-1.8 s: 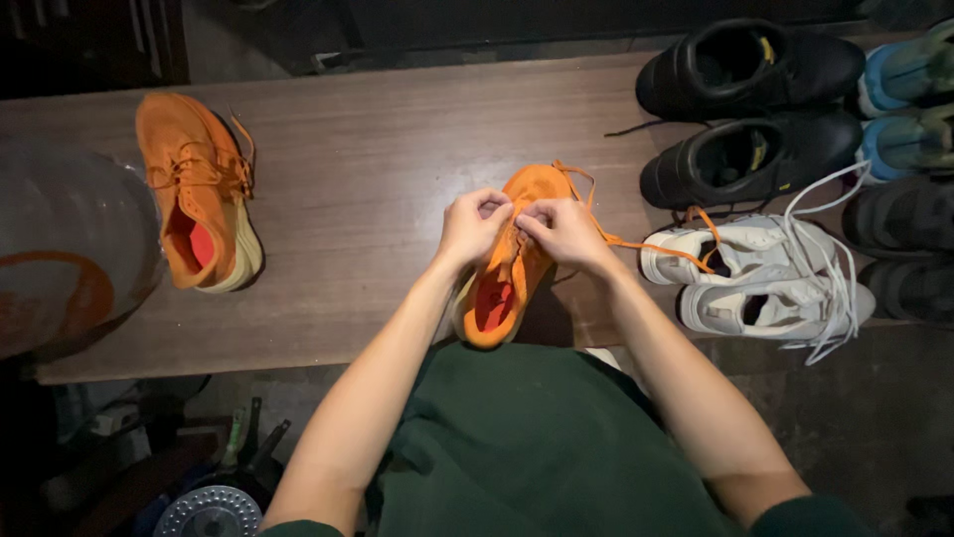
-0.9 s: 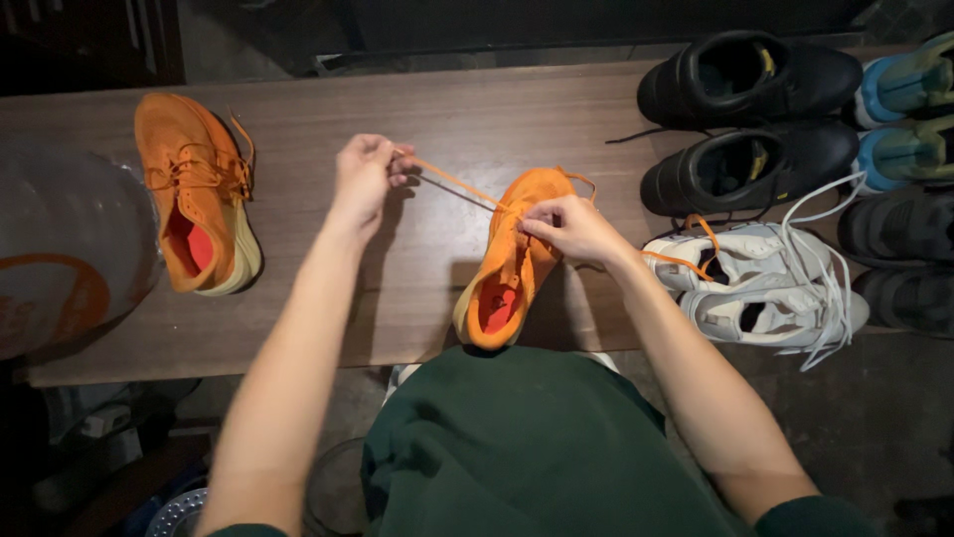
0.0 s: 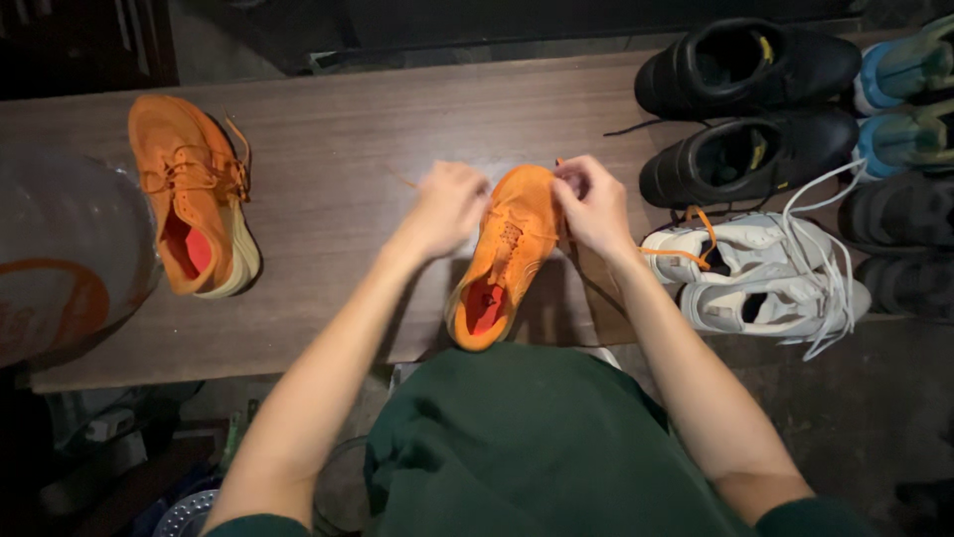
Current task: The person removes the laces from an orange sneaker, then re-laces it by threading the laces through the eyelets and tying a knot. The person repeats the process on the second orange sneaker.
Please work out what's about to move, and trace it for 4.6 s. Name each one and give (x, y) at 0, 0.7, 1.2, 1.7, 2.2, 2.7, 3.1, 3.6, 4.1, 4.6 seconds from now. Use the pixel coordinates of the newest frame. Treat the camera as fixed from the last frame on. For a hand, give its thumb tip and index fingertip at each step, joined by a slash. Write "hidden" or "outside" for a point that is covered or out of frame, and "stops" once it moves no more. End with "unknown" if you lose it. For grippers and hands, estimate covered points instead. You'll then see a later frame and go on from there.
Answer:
orange shoelace: (514, 218) (491, 210) (481, 206) (486, 204) (487, 209) (516, 235) (581, 233) (632, 257) (540, 200) (517, 206)
left hand: (480, 197)/(479, 186) (427, 199)/(427, 211) (343, 212)/(342, 229) (353, 212)/(350, 216) (272, 198)/(283, 207) (214, 188)/(220, 209) (576, 199)/(569, 191) (645, 227)/(651, 220) (411, 150)/(414, 147) (333, 159)/(335, 159)
right hand: (558, 182)/(563, 173) (542, 190)/(541, 157) (548, 182)/(557, 168) (550, 220)/(550, 213) (622, 238)/(634, 255) (734, 229)/(727, 260) (664, 226)/(663, 252) (661, 242)/(646, 264) (685, 247)/(679, 271) (733, 255)/(722, 265)

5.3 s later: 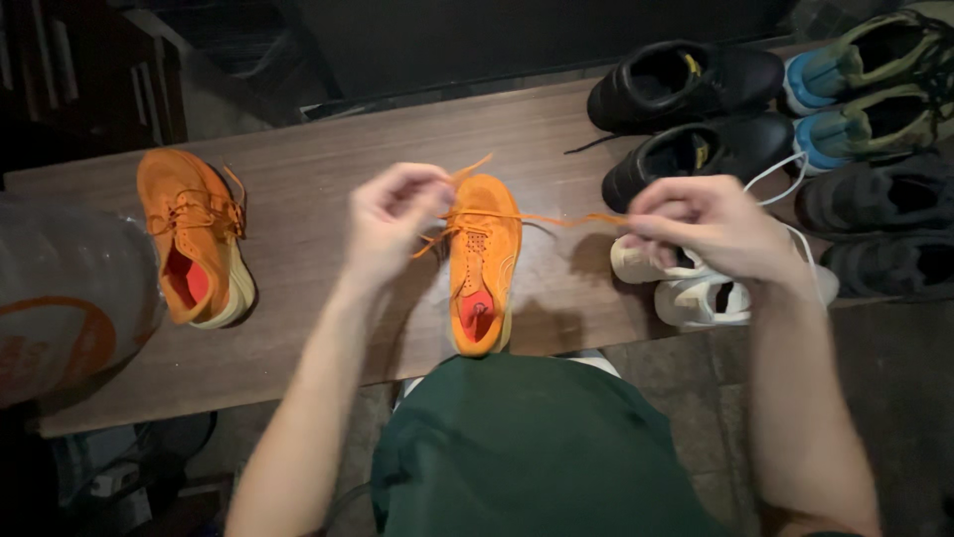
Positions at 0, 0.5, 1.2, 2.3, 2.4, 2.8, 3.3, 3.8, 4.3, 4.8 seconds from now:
orange sneaker: (483, 264) (483, 264) (483, 264) (395, 281) (375, 283) (355, 266) (358, 265) (437, 261) (444, 265) (444, 265)
orange shoelace: (507, 216) (563, 236) (559, 240) (590, 221) (611, 216) (609, 221) (609, 220) (574, 223) (535, 236) (502, 226)
left hand: (440, 192)/(446, 184) (546, 240)/(550, 233) (541, 245)/(528, 221) (316, 291)/(325, 272) (298, 291)/(305, 277) (273, 277)/(284, 258) (286, 287)/(278, 277) (451, 317)/(436, 316) (542, 245)/(534, 215) (475, 216)/(480, 208)
right hand: (640, 224)/(634, 225) (589, 243)/(569, 237) (596, 232)/(583, 236) (782, 176)/(776, 173) (822, 175)/(821, 173) (847, 196)/(841, 196) (860, 200)/(856, 202) (724, 165)/(715, 159) (573, 211)/(564, 213) (533, 208)/(523, 202)

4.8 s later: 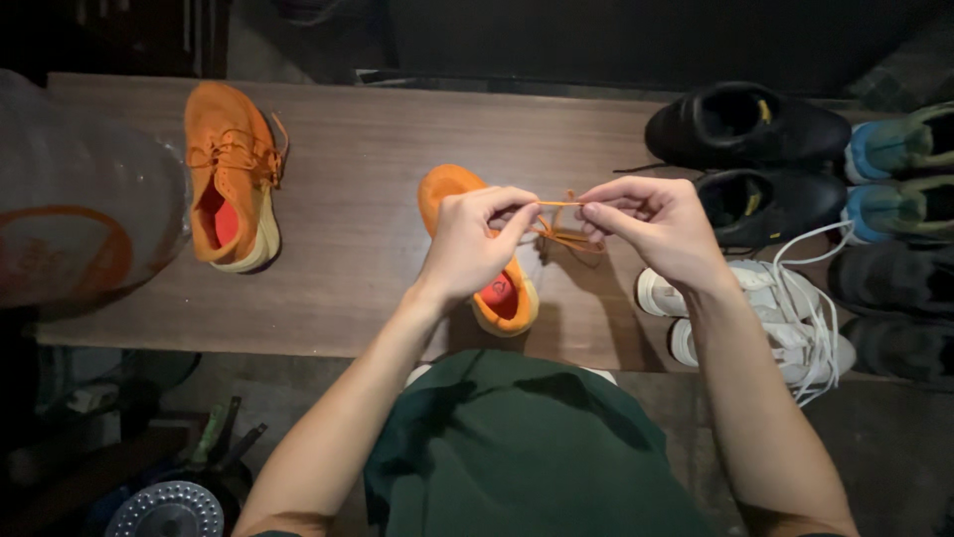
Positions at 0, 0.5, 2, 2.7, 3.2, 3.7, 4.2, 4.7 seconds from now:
orange shoelace: (559, 221) (409, 185) (426, 226) (436, 222) (437, 218) (443, 220) stops
left hand: (537, 206)/(542, 198) (159, 219)/(161, 217) (418, 229)/(415, 224) (470, 242)/(441, 232) (444, 237)/(449, 226) (453, 237)/(459, 225) stops
right hand: (594, 209)/(582, 201) (556, 198)/(562, 195) (466, 247)/(475, 247) (520, 220)/(514, 216) (477, 228)/(481, 225) (475, 229)/(480, 235) (467, 239)/(465, 247) (477, 240)/(474, 247)

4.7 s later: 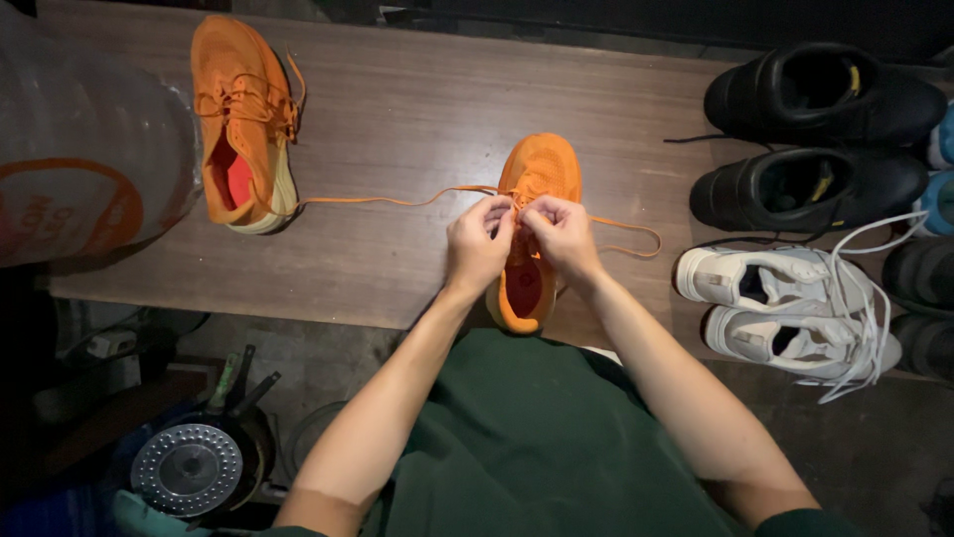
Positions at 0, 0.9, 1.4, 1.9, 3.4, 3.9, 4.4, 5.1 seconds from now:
orange shoelace: (499, 192) (498, 196) (490, 193) (502, 203) (476, 205) (476, 200) (477, 210) (469, 195)
left hand: (509, 212)/(510, 200) (511, 217)/(511, 202) (509, 206)/(509, 198) (509, 209)/(510, 207) (486, 215)/(485, 199) (504, 221)/(495, 217) (460, 225)/(448, 223) (512, 211)/(510, 205)
right hand: (528, 213)/(523, 221) (523, 205)/(521, 219) (521, 210)/(527, 223) (556, 148)/(558, 131) (554, 163)/(557, 140) (558, 165)/(559, 144) (556, 163)/(557, 140) (532, 212)/(533, 200)

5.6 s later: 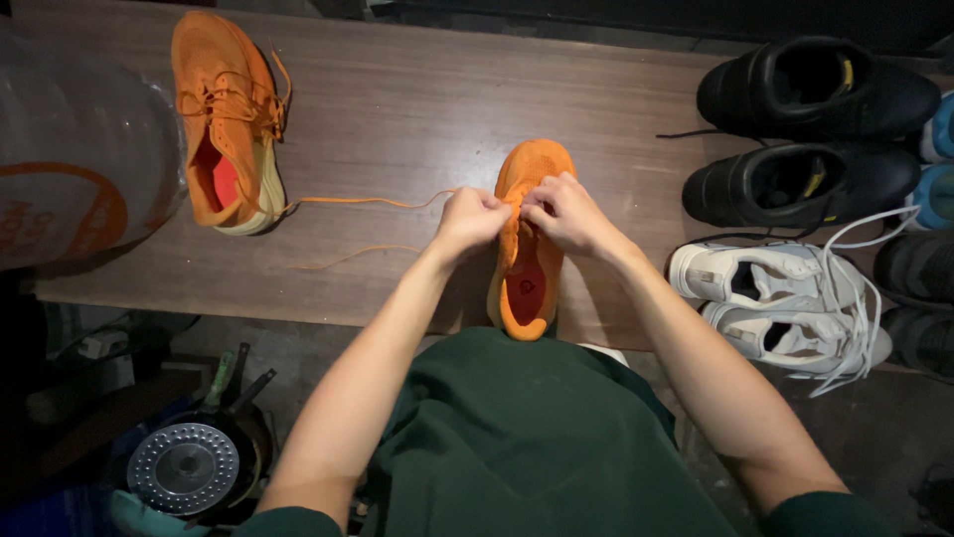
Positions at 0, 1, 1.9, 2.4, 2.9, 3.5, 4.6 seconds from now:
orange sneaker: (529, 239) (531, 234) (514, 244) (463, 257) (463, 257) (463, 257) (542, 254)
orange shoelace: (455, 195) (457, 190) (438, 199) (381, 237) (337, 245) (367, 249) (445, 238)
left hand: (506, 211)/(500, 218) (505, 201)/(506, 210) (310, 216)/(316, 217) (291, 211)/(295, 212) (284, 224)/(304, 217) (247, 203)/(267, 188) (549, 228)/(544, 220)
right hand: (525, 212)/(530, 213) (525, 199)/(523, 207) (500, 180)/(501, 169) (286, 215)/(284, 198) (286, 234)/(300, 246) (388, 259)/(387, 265) (553, 252)/(563, 235)

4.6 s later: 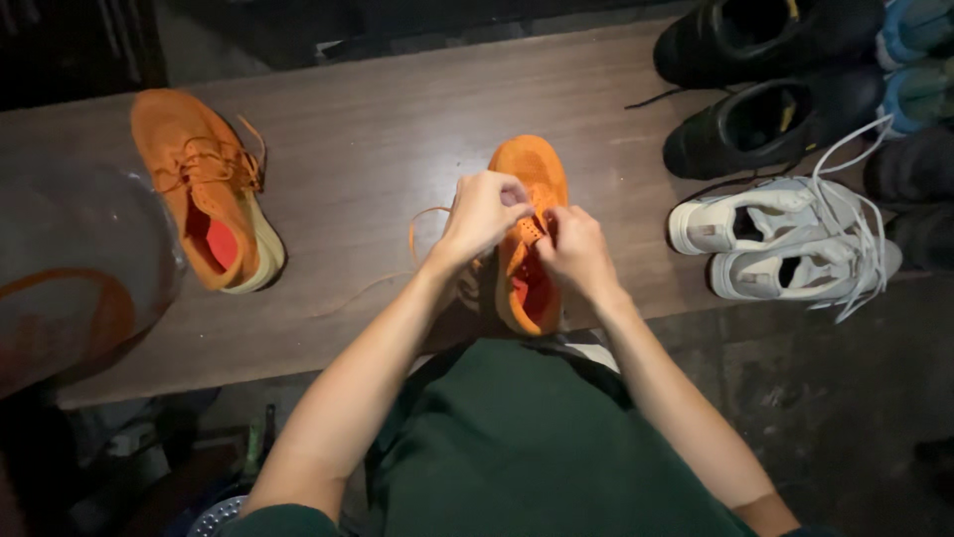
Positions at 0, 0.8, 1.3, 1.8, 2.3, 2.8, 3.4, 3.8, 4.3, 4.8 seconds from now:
orange sneaker: (528, 234) (525, 238) (522, 237) (526, 234) (528, 230) (521, 224) (479, 193) stops
orange shoelace: (432, 239) (431, 255) (432, 253) (434, 250) (435, 246) (475, 202) (526, 204) (489, 185) (498, 189) (532, 213)
left hand: (529, 207)/(523, 202) (532, 222)/(526, 216) (534, 217)/(528, 217) (538, 211)/(532, 209) (539, 214)/(524, 183) (475, 233)/(473, 222) (436, 205)/(430, 197) (439, 210)/(429, 200) (431, 205)/(425, 199) (429, 205)/(423, 200)
right hand: (540, 233)/(546, 215) (561, 239)/(548, 219) (547, 233)/(543, 213) (550, 213)/(547, 211) (554, 207)/(552, 209) (572, 214)/(565, 219) (617, 240)/(609, 248) (513, 181)/(512, 176) (538, 213)/(546, 214) (628, 282)/(630, 275)

